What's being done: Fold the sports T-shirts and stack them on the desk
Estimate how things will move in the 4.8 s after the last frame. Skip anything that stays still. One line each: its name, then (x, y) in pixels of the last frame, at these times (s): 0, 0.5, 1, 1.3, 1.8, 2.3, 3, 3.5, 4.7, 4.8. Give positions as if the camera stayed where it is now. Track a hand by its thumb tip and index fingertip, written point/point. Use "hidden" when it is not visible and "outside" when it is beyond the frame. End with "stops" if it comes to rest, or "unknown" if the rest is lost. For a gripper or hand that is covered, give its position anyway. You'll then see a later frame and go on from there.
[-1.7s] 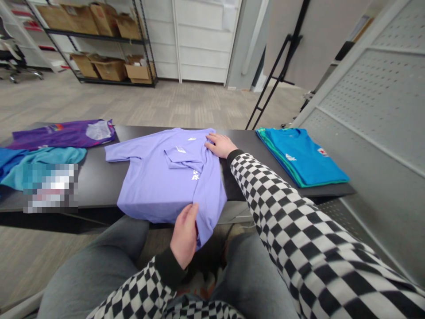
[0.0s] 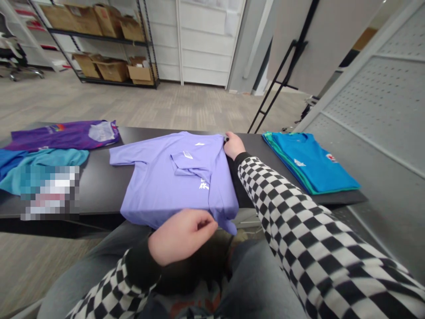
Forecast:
left hand: (216, 220)/(213, 230) (185, 152)/(179, 153) (174, 151)/(173, 152) (173, 150)/(175, 149) (190, 149)/(189, 146) (199, 157)/(199, 148) (203, 153)/(195, 144) (196, 142)/(191, 133) (212, 220)/(211, 231) (205, 222)/(204, 234)
right hand: (227, 140)/(225, 133) (225, 138)/(222, 139) (226, 138)/(223, 139) (223, 141)/(219, 131) (218, 136)/(220, 140) (221, 140)/(219, 143) (220, 139)/(221, 137) (213, 141)/(215, 136) (210, 146)/(208, 139) (210, 146)/(208, 139)

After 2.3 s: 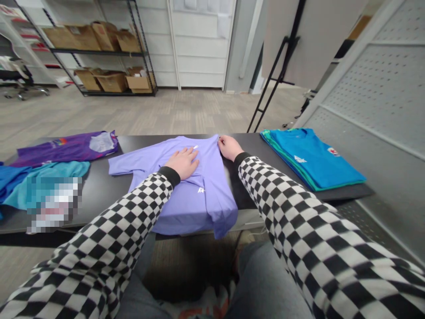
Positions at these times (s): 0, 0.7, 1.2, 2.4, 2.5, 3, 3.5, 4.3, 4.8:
lavender sports T-shirt: (187, 184) (188, 183) (189, 183) (176, 183) (176, 182) (175, 183) (178, 183) stops
left hand: (197, 160)/(197, 151) (200, 156)/(193, 147) (193, 145)/(188, 137) (213, 224)/(213, 234) (205, 225)/(206, 238) (212, 230)/(214, 234) (228, 230)/(228, 221) (219, 257)/(218, 252) (228, 272)/(228, 260)
right hand: (218, 141)/(217, 145) (217, 141)/(219, 138) (210, 143)/(213, 138) (208, 149)/(205, 141) (208, 148)/(205, 141) (209, 148)/(206, 141) stops

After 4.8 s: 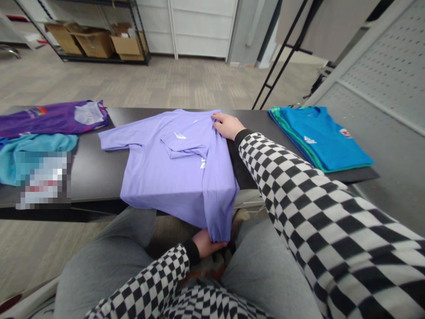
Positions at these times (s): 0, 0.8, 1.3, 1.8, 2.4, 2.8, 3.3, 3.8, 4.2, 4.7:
lavender sports T-shirt: (179, 161) (179, 159) (179, 160) (179, 159) (179, 159) (180, 160) (182, 164) (179, 161) (194, 162) (196, 163)
left hand: (226, 245)/(226, 235) (216, 205)/(214, 200) (225, 200)/(227, 205) (225, 202)/(227, 206) (200, 209)/(202, 211) (189, 223)/(189, 224) (110, 128)/(104, 133) unknown
right hand: (215, 124)/(210, 117) (216, 121)/(211, 116) (216, 122)/(210, 116) (217, 121)/(211, 116) (217, 121)/(211, 116) (217, 121)/(211, 115) (216, 119)/(213, 111) (219, 112)/(218, 106) (223, 110)/(221, 103) (223, 108)/(218, 112)

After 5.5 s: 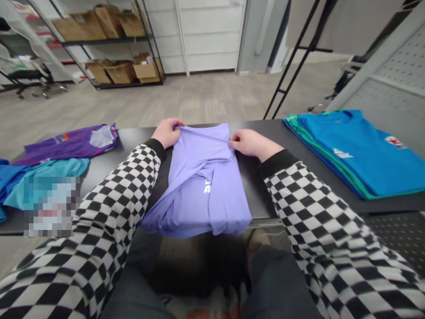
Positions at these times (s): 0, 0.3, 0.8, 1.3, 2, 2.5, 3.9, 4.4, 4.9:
left hand: (179, 133)/(184, 128) (179, 131)/(181, 124) (161, 211)/(160, 203) (176, 238)/(175, 246) (196, 206)/(189, 209) (208, 204)/(201, 213) (177, 131)/(174, 135) (175, 132)/(173, 130) (205, 153)/(205, 139)
right hand: (229, 143)/(230, 146) (225, 138)/(227, 133) (195, 160)/(188, 151) (197, 159)/(189, 151) (197, 160)/(188, 151) (198, 157)/(192, 153) (227, 140)/(229, 143) (227, 138)/(229, 140) (217, 146)/(220, 152)

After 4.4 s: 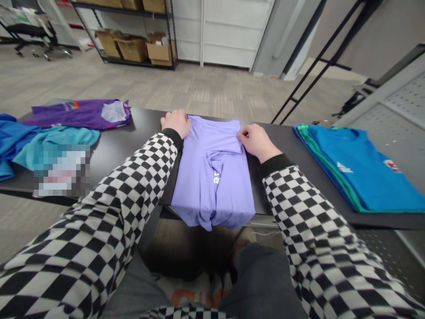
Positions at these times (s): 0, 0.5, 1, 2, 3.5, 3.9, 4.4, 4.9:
left hand: (189, 120)/(187, 117) (216, 146)/(217, 132) (215, 143)/(216, 131) (212, 143)/(215, 131) stops
right hand: (239, 135)/(240, 138) (235, 140)/(236, 147) (200, 217)/(201, 218) (209, 213)/(205, 204) (209, 212)/(203, 215) (213, 215)/(206, 212) (210, 211)/(205, 212) (216, 211)/(209, 210)

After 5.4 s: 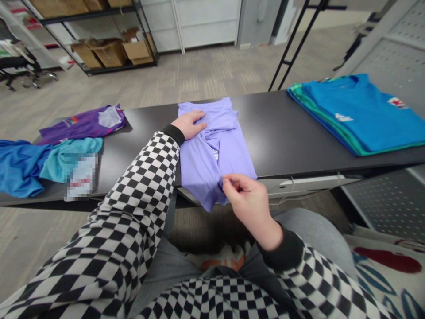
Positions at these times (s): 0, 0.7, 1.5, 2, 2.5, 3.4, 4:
left hand: (205, 126)/(207, 114) (185, 109)/(189, 107) (189, 185)/(195, 186) (192, 186)/(197, 187) (187, 186)/(190, 186) (203, 186)/(201, 164) (204, 152)/(203, 140)
right hand: (226, 180)/(221, 180) (216, 183)/(212, 181) (219, 183)/(216, 183) (218, 183)/(216, 182) (221, 182)/(219, 182) (219, 189)/(215, 186) (220, 188)/(220, 193)

